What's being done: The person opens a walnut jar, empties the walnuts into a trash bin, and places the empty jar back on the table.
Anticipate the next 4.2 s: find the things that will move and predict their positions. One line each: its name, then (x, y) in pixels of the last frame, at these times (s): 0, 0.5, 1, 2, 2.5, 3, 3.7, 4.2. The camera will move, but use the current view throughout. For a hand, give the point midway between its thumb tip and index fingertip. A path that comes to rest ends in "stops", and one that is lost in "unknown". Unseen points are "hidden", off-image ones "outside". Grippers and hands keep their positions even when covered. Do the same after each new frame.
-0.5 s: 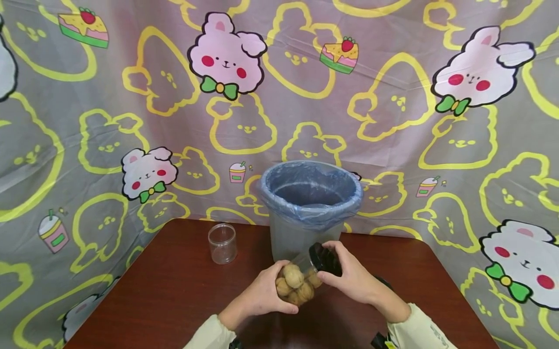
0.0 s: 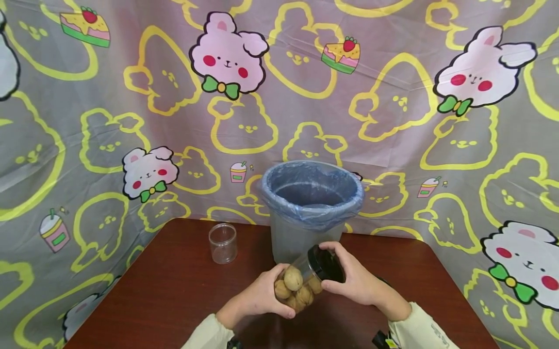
tall clear plastic jar: (300, 282) (302, 276) (300, 280) (304, 276) (301, 279) (299, 278) (296, 273) (288, 266)
black jar lid: (325, 264) (325, 258) (325, 262) (328, 259) (325, 260) (328, 261) (339, 261) (343, 264)
bunch of walnuts: (295, 288) (296, 283) (296, 286) (299, 283) (297, 285) (295, 286) (287, 280) (279, 275)
left hand: (295, 292) (296, 287) (295, 289) (299, 288) (296, 289) (293, 290) (286, 284) (279, 279)
right hand: (320, 264) (321, 257) (320, 261) (322, 259) (320, 259) (321, 260) (332, 260) (336, 264)

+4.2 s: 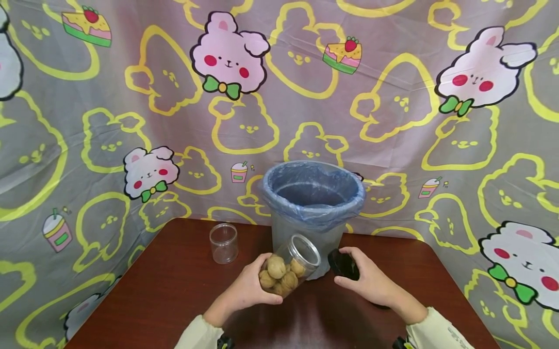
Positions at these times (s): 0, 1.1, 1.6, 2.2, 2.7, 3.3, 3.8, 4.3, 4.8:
tall clear plastic jar: (289, 267) (282, 262) (281, 262) (283, 264) (283, 263) (282, 260) (281, 252) (274, 238) (265, 219)
black jar lid: (344, 265) (340, 281) (340, 289) (339, 297) stops
bunch of walnuts: (280, 275) (274, 271) (274, 271) (275, 273) (275, 272) (273, 269) (271, 262) (265, 248) (256, 229)
left hand: (280, 279) (274, 275) (273, 275) (274, 276) (274, 275) (273, 273) (271, 265) (265, 251) (255, 233)
right hand: (337, 264) (334, 280) (333, 290) (332, 300) (331, 301) (331, 298) (341, 266) (358, 237) (370, 208)

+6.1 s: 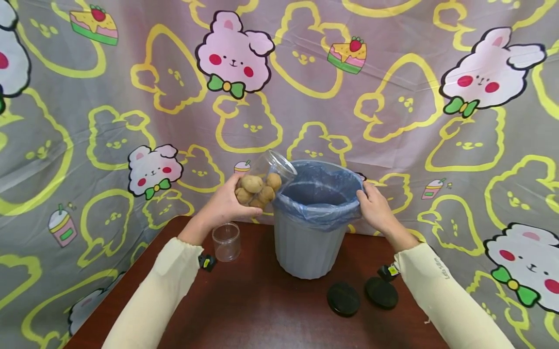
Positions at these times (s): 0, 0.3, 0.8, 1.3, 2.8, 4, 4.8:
tall clear plastic jar: (265, 181) (268, 177) (271, 166) (273, 166) (275, 166) stops
bunch of walnuts: (257, 190) (259, 186) (261, 173) (266, 172) (268, 171) (275, 169) (280, 169)
left hand: (256, 194) (257, 189) (259, 178) (260, 173) (258, 168) (263, 163) (264, 156)

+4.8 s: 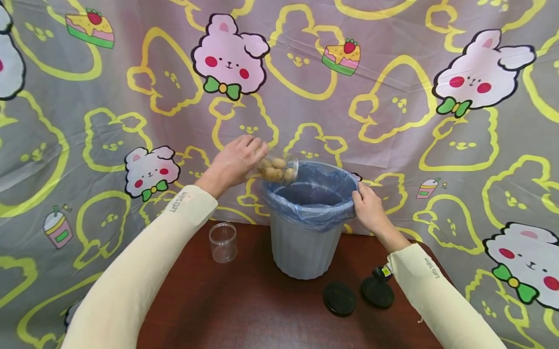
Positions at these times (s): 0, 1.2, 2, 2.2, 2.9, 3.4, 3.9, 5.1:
tall clear plastic jar: (273, 167) (274, 167) (277, 162) (278, 163) (302, 179) (298, 164) (285, 177) (283, 165)
left hand: (259, 157) (256, 157) (258, 152) (262, 146) (296, 160) (286, 148) (274, 158) (267, 163)

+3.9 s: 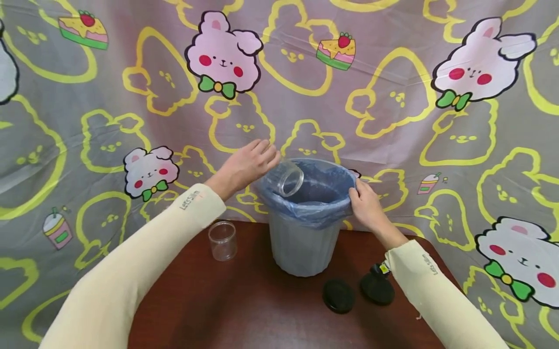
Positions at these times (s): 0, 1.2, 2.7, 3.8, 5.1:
tall clear plastic jar: (279, 175) (278, 163) (237, 191) (239, 237) (241, 251)
left hand: (268, 157) (262, 161) (232, 204) (236, 247) (239, 265)

